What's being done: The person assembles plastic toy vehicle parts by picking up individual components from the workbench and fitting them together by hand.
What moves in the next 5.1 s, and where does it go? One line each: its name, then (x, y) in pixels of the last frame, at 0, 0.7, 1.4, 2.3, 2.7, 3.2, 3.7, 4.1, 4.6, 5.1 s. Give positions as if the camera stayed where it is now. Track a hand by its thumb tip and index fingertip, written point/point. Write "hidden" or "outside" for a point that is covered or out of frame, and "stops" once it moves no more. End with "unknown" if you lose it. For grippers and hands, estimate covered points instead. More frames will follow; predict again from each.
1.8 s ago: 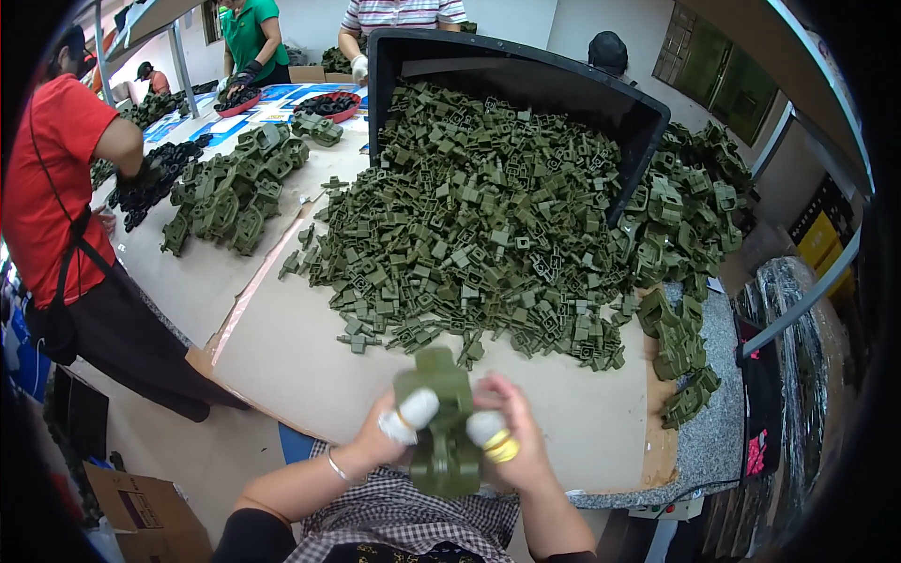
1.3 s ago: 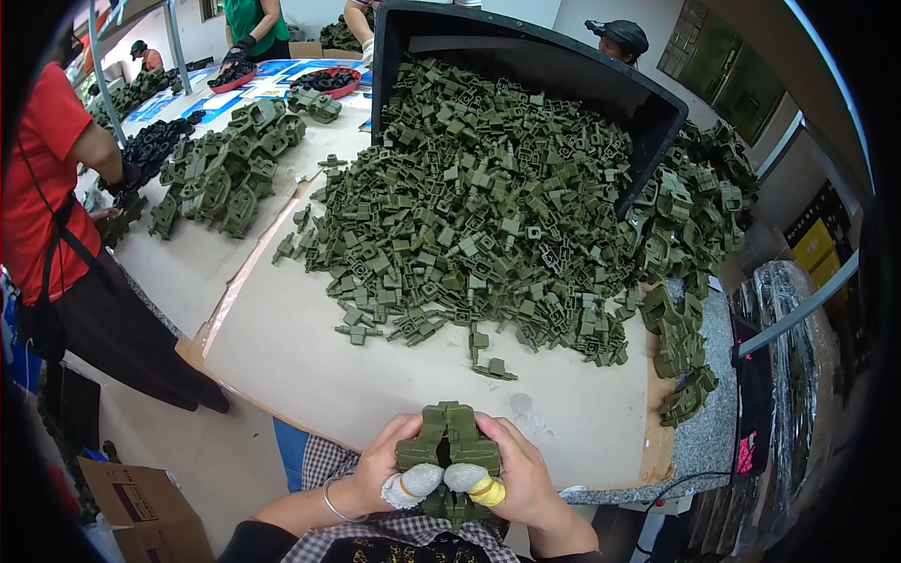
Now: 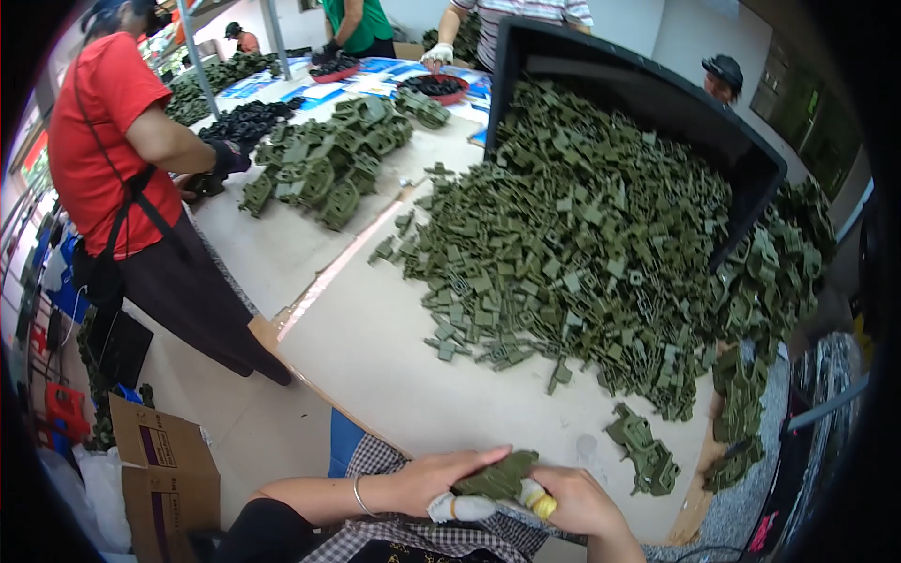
green toy vehicle body half: (496, 479) (493, 521) (491, 522) (511, 493) (461, 414) (447, 390) (532, 465) (549, 480) (544, 451) (450, 423)
small green plastic axle piece: (560, 374) (560, 374) (560, 374) (560, 374) (560, 374) (537, 429) hidden hidden hidden (464, 480)
left hand: (481, 509)/(506, 444) (473, 537)/(495, 519) (470, 536)/(477, 513) (488, 521)/(496, 495) (425, 438)/(454, 438) (401, 409)/(443, 410) (485, 508)/(487, 432) (498, 514)/(506, 455) (483, 504)/(488, 436) (407, 425)/(457, 411)
right hand: (526, 498)/(525, 476) (513, 523)/(511, 508) (514, 507)/(508, 496) (512, 494)/(517, 477) (549, 440)/(555, 406) (531, 453)/(540, 418) (475, 473)/(483, 449) (476, 485)/(471, 459) (486, 474)/(485, 449) (640, 476)/(686, 442)

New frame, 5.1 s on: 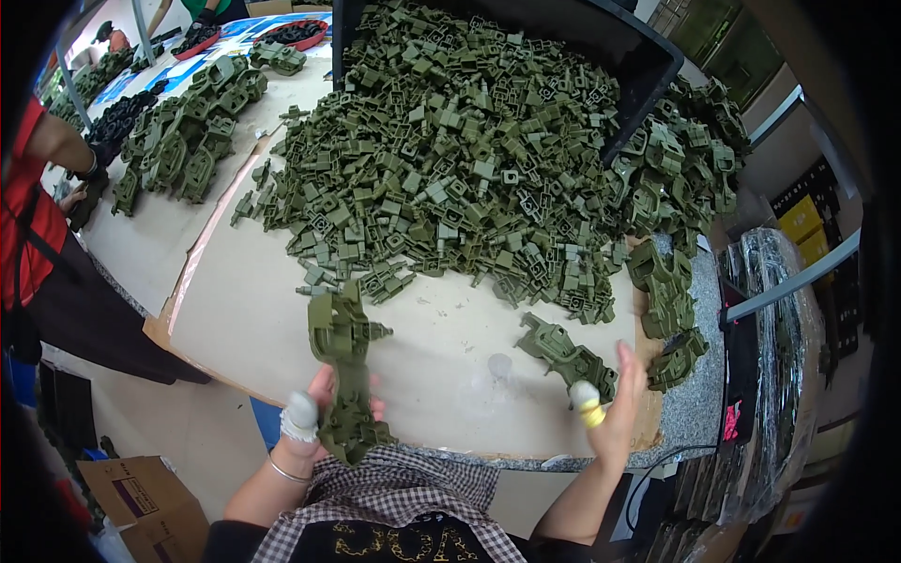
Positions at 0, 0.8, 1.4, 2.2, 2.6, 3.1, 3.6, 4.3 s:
green toy vehicle body half: (346, 374) (326, 380) (343, 394) (345, 369) (342, 376) (360, 363) (407, 377) (380, 355)
green toy vehicle body half: (567, 359) (365, 392) (376, 389) (373, 369) (358, 364) (368, 343) (418, 354) (381, 331)
left hand: (299, 387)/(353, 359) (303, 390)/(347, 340) (339, 386)/(358, 356) (374, 383)/(366, 344) (378, 387)/(382, 349) (352, 452)/(369, 437) (390, 371)/(400, 341) (320, 364)/(330, 322)
right hand: (574, 391)/(617, 347) (380, 453)/(426, 387) (386, 462)/(424, 392) (383, 436)/(414, 370) (387, 437)/(415, 366) (422, 394)/(426, 332) (415, 393)/(413, 328) (432, 366)/(446, 303)

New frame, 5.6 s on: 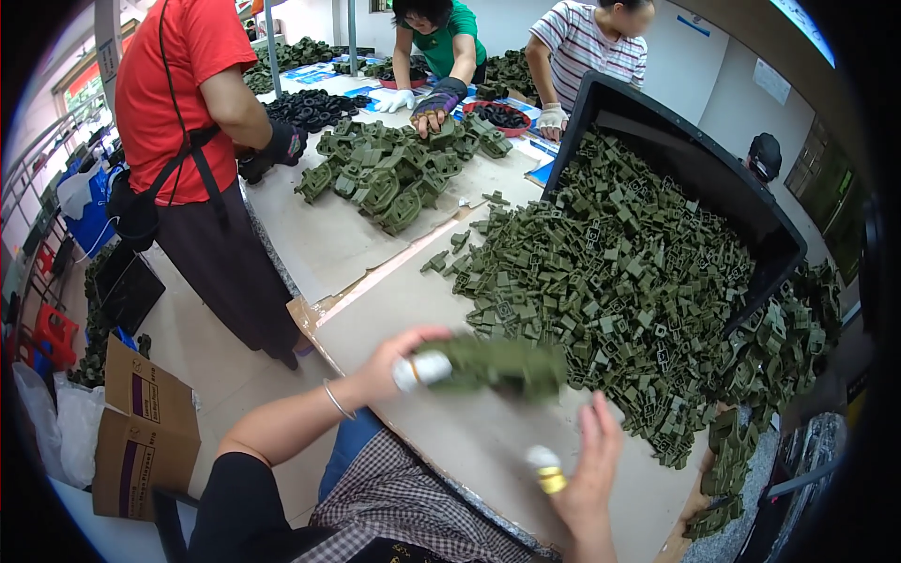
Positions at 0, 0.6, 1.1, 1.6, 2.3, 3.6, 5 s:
green toy vehicle body half: (489, 373) (392, 180) (426, 199) stops
green toy vehicle body half: (496, 355) (405, 188) (434, 207) stops
green toy vehicle shell half: (712, 514) (712, 514) (716, 518) (540, 424) (507, 468) (475, 492) (529, 487)
green toy vehicle shell half: (719, 522) (719, 522) (725, 527) (568, 432) (604, 497) (619, 489) (619, 489)
left hand: (440, 372)/(450, 332) (376, 202)/(371, 179) (399, 245)/(390, 211) (521, 413)/(522, 389) (488, 442)/(511, 410) (503, 466)/(518, 450) (486, 515)/(521, 481)
right hand: (536, 456)/(577, 410) (629, 484)/(666, 460) (699, 542)/(715, 550) (495, 513)/(521, 485) (579, 492)/(629, 460) (548, 505)/(553, 478) (560, 486)/(562, 478)

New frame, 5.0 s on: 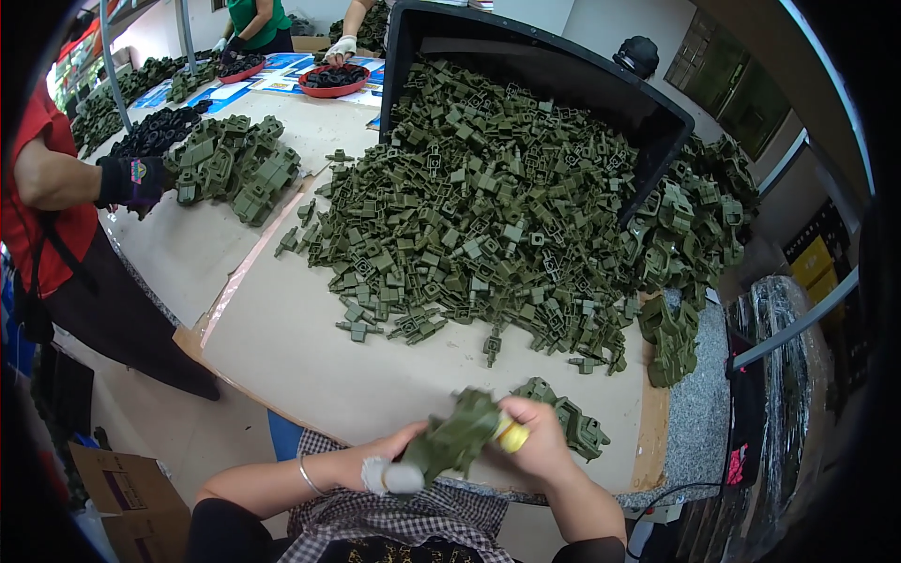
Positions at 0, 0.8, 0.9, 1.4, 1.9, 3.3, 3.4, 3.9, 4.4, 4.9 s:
green toy vehicle body half: (275, 191) (275, 191) (275, 191) (275, 191) (275, 191) (548, 413) (509, 422) (403, 419) (434, 421) (451, 426)
green toy vehicle shell half: (453, 441) (397, 378) (411, 385) (486, 450) (494, 452) (379, 410) (386, 407) (362, 413) (389, 423) (405, 431)
green toy vehicle shell half: (566, 418) (566, 418) (566, 418) (566, 418) (566, 418) (548, 413) (509, 422) (402, 419) (429, 421) (444, 427)
small green plastic axle piece: hidden (449, 335) (468, 346) (539, 480) (543, 486) (398, 351) (406, 352) hidden hidden hidden
small green plastic axle piece: (491, 346) (414, 435) (414, 438) hidden hidden (419, 447) (427, 440) hidden hidden hidden
left hand: (423, 482)/(443, 436) (352, 411)/(387, 399) (374, 428)/(389, 405) (439, 486)/(439, 421) (444, 492)/(444, 427) (339, 405)/(397, 384) (324, 386)/(399, 377) (340, 409)/(380, 371) (389, 401)/(417, 376) (426, 443)/(420, 396)
right hand: (484, 430)/(483, 422) (444, 458)/(444, 441) (449, 459)/(439, 446) (435, 464)/(430, 444) (468, 506)/(463, 494) (555, 451)/(587, 415) (520, 461)/(548, 425) (404, 478)/(440, 420) (421, 492)/(463, 414) (416, 444)/(458, 374)

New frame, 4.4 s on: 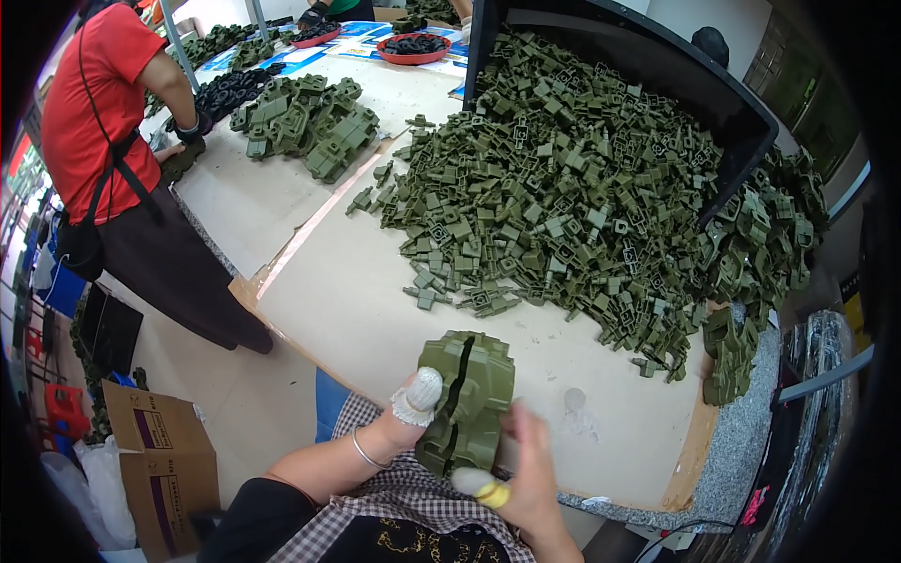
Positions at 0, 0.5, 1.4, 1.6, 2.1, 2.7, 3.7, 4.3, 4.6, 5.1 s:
green toy vehicle body half: (483, 403) (496, 411) (441, 368) (505, 380) (510, 381) (474, 358) (519, 366) (471, 314) (328, 187) (334, 172)
green toy vehicle shell half: (442, 398) (457, 409) (422, 381) (487, 398) (492, 400) (464, 378) (513, 381) (464, 336) (312, 181) (322, 163)
green toy vehicle shell half: (483, 403) (494, 412) (443, 367) (506, 381) (512, 380) (475, 359) (533, 370) (470, 314) (329, 187) (334, 172)
left hand: (447, 376)/(478, 354) (476, 425)/(478, 375) (339, 315)/(379, 278) (470, 387)/(488, 349) (477, 393)/(487, 363) (429, 347)/(457, 308) (424, 382)/(436, 337) (394, 337)/(398, 288) (291, 214)/(282, 190) (288, 207)/(273, 178)
right hand: (459, 475)/(520, 400) (466, 425)/(523, 357) (472, 436)/(483, 378) (504, 413)/(512, 354) (502, 413)/(511, 360) (512, 399)/(519, 351) (442, 381)/(447, 322) (513, 418)/(553, 337) (640, 404)/(680, 367) (721, 403)/(730, 395)

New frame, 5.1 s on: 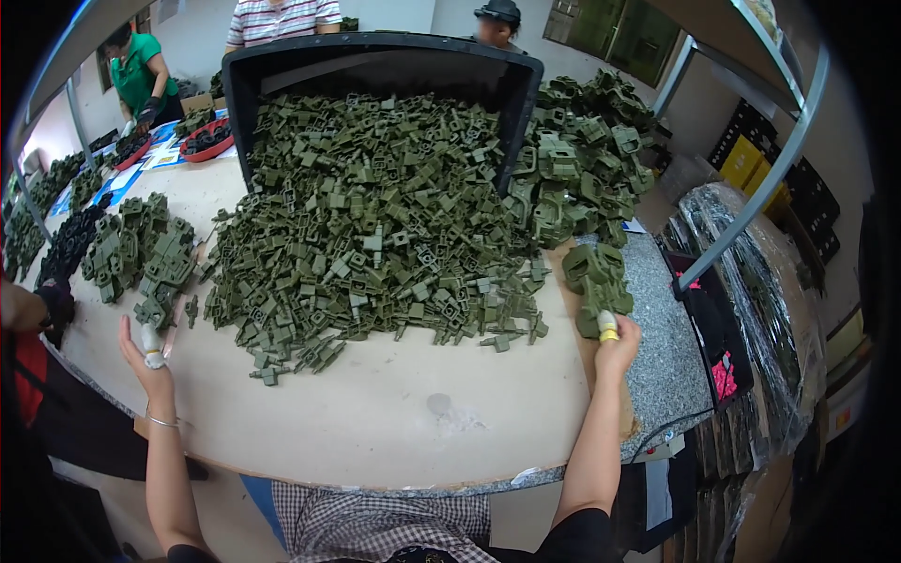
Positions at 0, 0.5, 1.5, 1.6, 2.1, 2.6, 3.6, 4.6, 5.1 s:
green toy jeep body half: (591, 289) (581, 296) (351, 459) (359, 461) (290, 470) (318, 489) (326, 504) (337, 494) (346, 494)
green toy jeep body half: (610, 284) (600, 295) (374, 444) (386, 445) (506, 388) stops
small green plastic axle piece: hidden hidden hidden hidden hidden (442, 300) hidden (368, 474) (382, 475)
left hand: (145, 338)/(124, 317) (369, 447)/(353, 412) (370, 477)/(342, 418) (380, 477)/(339, 420) (264, 445)/(287, 432) (283, 444)/(342, 452) (289, 468)/(327, 455) (343, 492)/(353, 492) (362, 479)/(377, 487)
right hand: (611, 328)/(616, 316) (581, 323)/(593, 302) (357, 462)/(365, 401) (365, 461)/(374, 409) (490, 388)/(506, 341) (436, 329)/(442, 315) (371, 500)/(374, 487) outside unknown

